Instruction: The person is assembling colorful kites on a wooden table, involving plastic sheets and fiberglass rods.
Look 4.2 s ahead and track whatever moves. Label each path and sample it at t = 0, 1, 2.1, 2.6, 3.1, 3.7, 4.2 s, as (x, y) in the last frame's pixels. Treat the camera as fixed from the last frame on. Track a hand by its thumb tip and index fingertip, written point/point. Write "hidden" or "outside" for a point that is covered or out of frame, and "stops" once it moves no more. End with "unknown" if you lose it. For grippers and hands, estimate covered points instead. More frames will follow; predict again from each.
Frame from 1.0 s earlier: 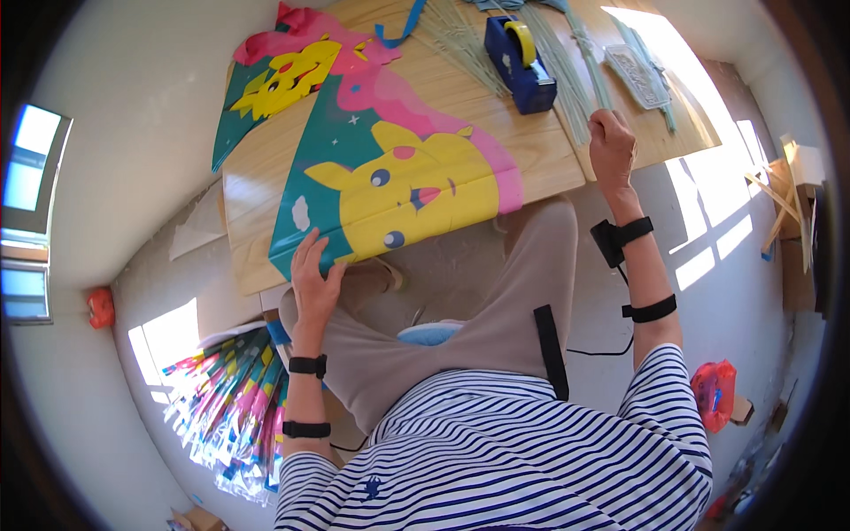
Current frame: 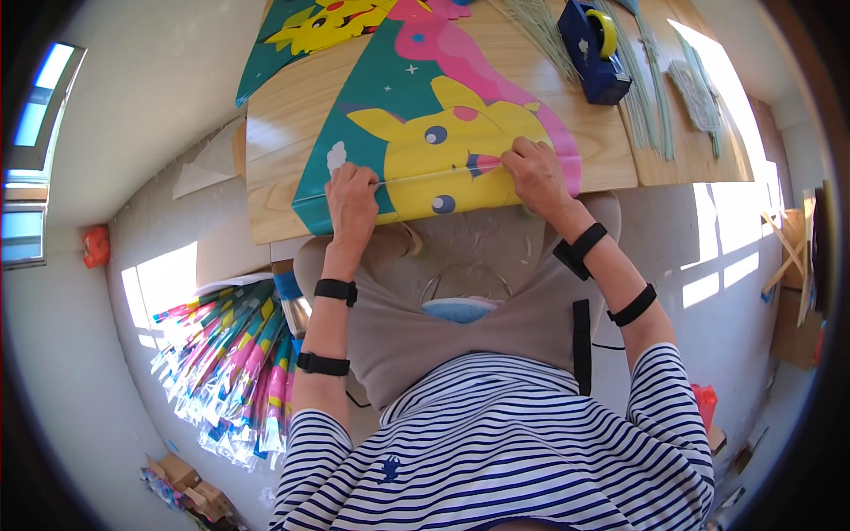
right hand: (514, 166)/(509, 165) (532, 156)/(533, 157) stops

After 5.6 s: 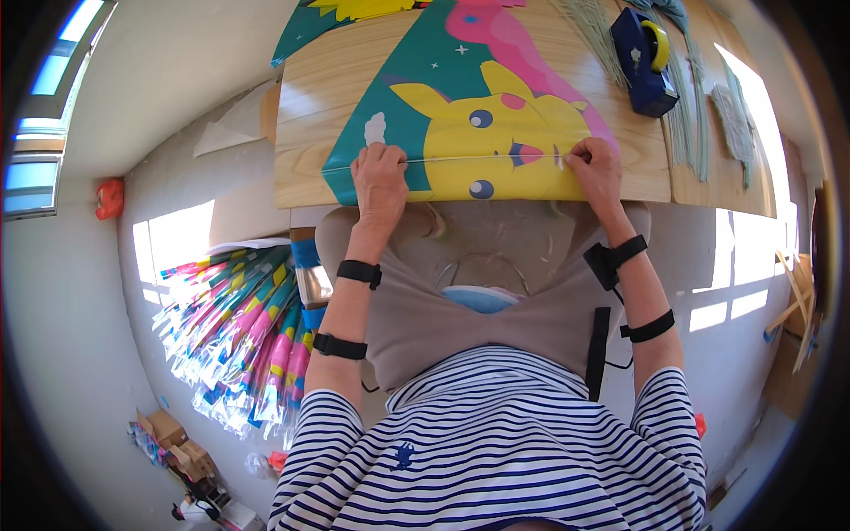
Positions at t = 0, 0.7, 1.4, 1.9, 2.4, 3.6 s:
thin pale green fiberglass rod: (467, 157) (474, 156) (473, 157) (478, 155) (484, 153) (501, 157)
left hand: (402, 164)/(402, 161) (431, 160)/(432, 158) (429, 158)/(429, 156) (423, 160)/(422, 156) (431, 165)/(433, 159) (475, 206)/(477, 201)
right hand: (569, 158)/(575, 154) (568, 156)/(574, 154) (568, 156)/(573, 154) (584, 152)/(587, 150) (575, 156)/(573, 150) (670, 153)/(672, 153)

